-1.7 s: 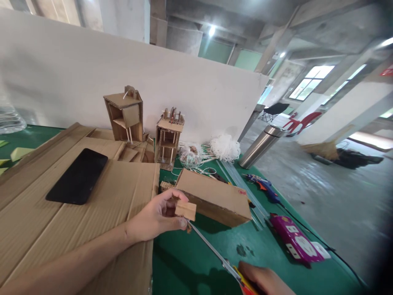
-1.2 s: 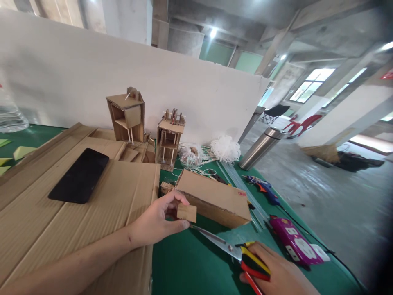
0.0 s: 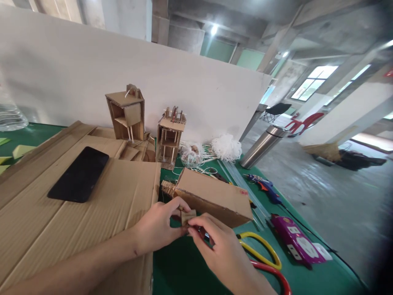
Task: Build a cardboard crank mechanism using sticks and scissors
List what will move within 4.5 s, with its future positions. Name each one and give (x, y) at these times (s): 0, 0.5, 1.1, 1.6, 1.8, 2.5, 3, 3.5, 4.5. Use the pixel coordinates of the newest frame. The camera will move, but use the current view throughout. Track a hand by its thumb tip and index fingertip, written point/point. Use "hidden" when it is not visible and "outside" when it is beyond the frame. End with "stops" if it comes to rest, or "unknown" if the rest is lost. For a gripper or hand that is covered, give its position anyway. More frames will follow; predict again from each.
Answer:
small cardboard rectangle: (189, 217) (186, 221) (189, 219) (191, 222) (191, 222) (187, 210) (179, 196) (184, 195) (184, 212)
tiny cardboard scrap: (190, 229) (190, 236) (210, 227) (196, 149) hidden hidden hidden hidden hidden
left hand: (190, 229)/(188, 215) (190, 233)/(191, 220) (189, 231)/(191, 217) (187, 230)/(195, 218) (188, 231)/(195, 219) (181, 218)/(189, 204) (174, 202)/(180, 183) (178, 205)/(185, 184) (181, 222)/(186, 203)
right hand: (195, 228)/(188, 229) (194, 229)/(191, 235) (214, 214)/(216, 223) (194, 145)/(197, 146) (191, 149)/(193, 150) (196, 146)/(201, 152) (180, 199)/(179, 209) (182, 196)/(180, 202) (184, 204)/(186, 223)

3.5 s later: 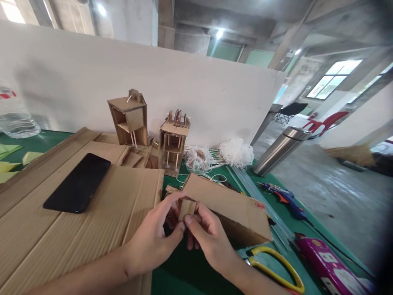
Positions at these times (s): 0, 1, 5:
small cardboard rectangle: (187, 211) (188, 232) (185, 212)
left hand: (181, 221)/(189, 197) (184, 244)/(190, 221) (180, 225)/(183, 202)
right hand: (185, 213)/(184, 218) (187, 223)/(190, 246) unknown

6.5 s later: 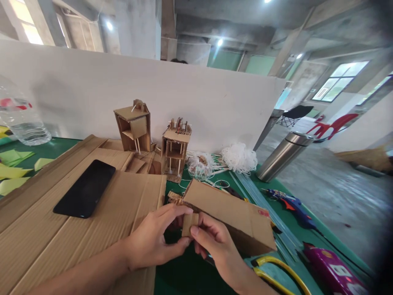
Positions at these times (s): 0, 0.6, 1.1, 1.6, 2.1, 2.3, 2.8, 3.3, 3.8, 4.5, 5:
red and yellow scissors: (255, 271) (255, 271) (255, 271) (255, 271) (255, 271) (255, 271) (255, 271) (255, 271) (255, 271) (255, 281) (272, 270)
small cardboard rectangle: (190, 225) (190, 223) (184, 221) (178, 206) (163, 191) (163, 192) (169, 199) (179, 209) (186, 217) (190, 263) (189, 254)
long cardboard box with string: (229, 214) (229, 214) (229, 214) (229, 214) (230, 197) (235, 183) (204, 204) (211, 203) stops
yellow patterned pencil: hidden hidden hidden hidden hidden (235, 222) (244, 231) (250, 237) (259, 263) outside outside
left hand: (185, 238)/(192, 214) (185, 235)/(188, 211) (181, 231)/(183, 212) (179, 213)/(174, 199) (164, 192)/(160, 189) (163, 194)/(160, 188) (171, 206)/(166, 190) (181, 219)/(178, 204) (185, 233)/(186, 213) (188, 290)/(188, 250) (189, 279)/(191, 242)
right hand: (190, 224)/(191, 236) (197, 216)/(198, 233) (190, 218)/(193, 237) (211, 237)/(209, 239) (238, 207)/(236, 176) (249, 193)/(246, 161) (204, 215)/(208, 182) (248, 218)/(239, 214) (259, 231)/(252, 231) (245, 281)/(246, 267) (257, 279)/(258, 265)

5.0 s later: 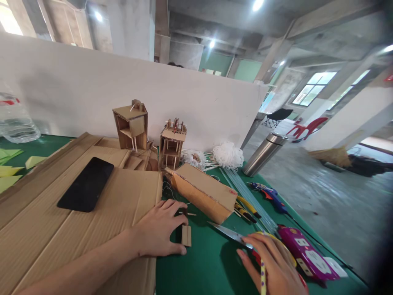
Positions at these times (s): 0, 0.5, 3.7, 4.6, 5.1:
yellow patterned pencil: (263, 277) (196, 254) (217, 251) (253, 233) (238, 229)
cardboard disc on a stick: (186, 213) (186, 217) (186, 211) (181, 198) (181, 198)
left hand: (185, 257)/(187, 228) (178, 220)/(179, 217) unknown
right hand: (240, 252)/(241, 241) (195, 220)/(187, 219) (194, 217)/(192, 220) (202, 216)/(198, 238) (192, 223)/(208, 239)

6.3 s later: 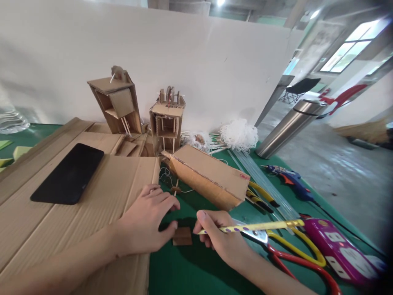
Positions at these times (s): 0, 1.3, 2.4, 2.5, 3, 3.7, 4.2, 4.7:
small cardboard rectangle: (182, 237) (182, 237) (181, 232) (181, 232) (183, 236) (182, 233) (183, 240) (190, 242)
yellow patterned pencil: (252, 227) (239, 256) (235, 262) (235, 262) (232, 266) (232, 263) (235, 258) (235, 259)
cardboard disc on a stick: (176, 188) (188, 223) (189, 229) (188, 230) (188, 232) (188, 229) (189, 224) (189, 225)
left hand: (172, 221)/(176, 215) (183, 225)/(177, 233) (178, 244)/(183, 224) (178, 245)/(182, 226) (177, 230)/(184, 219) (178, 241)/(185, 220) (177, 231)/(186, 207) (179, 237)/(191, 207)
right hand: (196, 209)/(197, 237) (195, 214)/(192, 214) (196, 224)/(191, 231) (196, 224)/(190, 230) (195, 227)/(183, 229) (194, 224)/(184, 226) (195, 217)/(185, 213) (195, 218)/(185, 215)

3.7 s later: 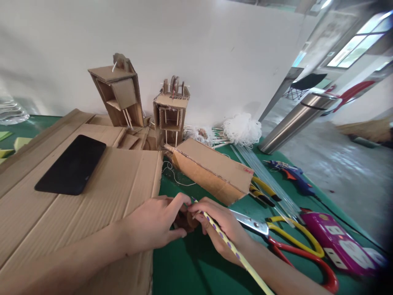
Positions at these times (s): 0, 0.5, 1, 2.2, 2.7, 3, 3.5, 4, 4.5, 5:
small cardboard rectangle: (185, 224) (187, 230) (193, 232) stops
yellow patterned pencil: (236, 252) (238, 247) (239, 249) (241, 259) (261, 260) (286, 235) (248, 218) (249, 222) (249, 224) (261, 228)
cardboard disc on a stick: (193, 220) (194, 215) (194, 215) (192, 219) (192, 220) (191, 219) (192, 216) (192, 217) (192, 216) (186, 208)
left hand: (181, 231)/(189, 211) (180, 222)/(190, 199) (182, 227)/(194, 199) (190, 230)/(190, 188) (187, 223)/(191, 202) (186, 221)/(197, 206) (186, 219)/(201, 195) (186, 219)/(201, 196) (186, 219)/(200, 196) (182, 213)/(192, 189)
right hand: (198, 215)/(188, 217) (199, 209)/(189, 205) (198, 209)/(189, 207) (198, 218)/(185, 215) (210, 209)/(202, 212) (217, 207)/(218, 228) (195, 208)/(207, 227) (196, 209)/(208, 229) (193, 212)/(208, 232) (203, 206)/(205, 228)

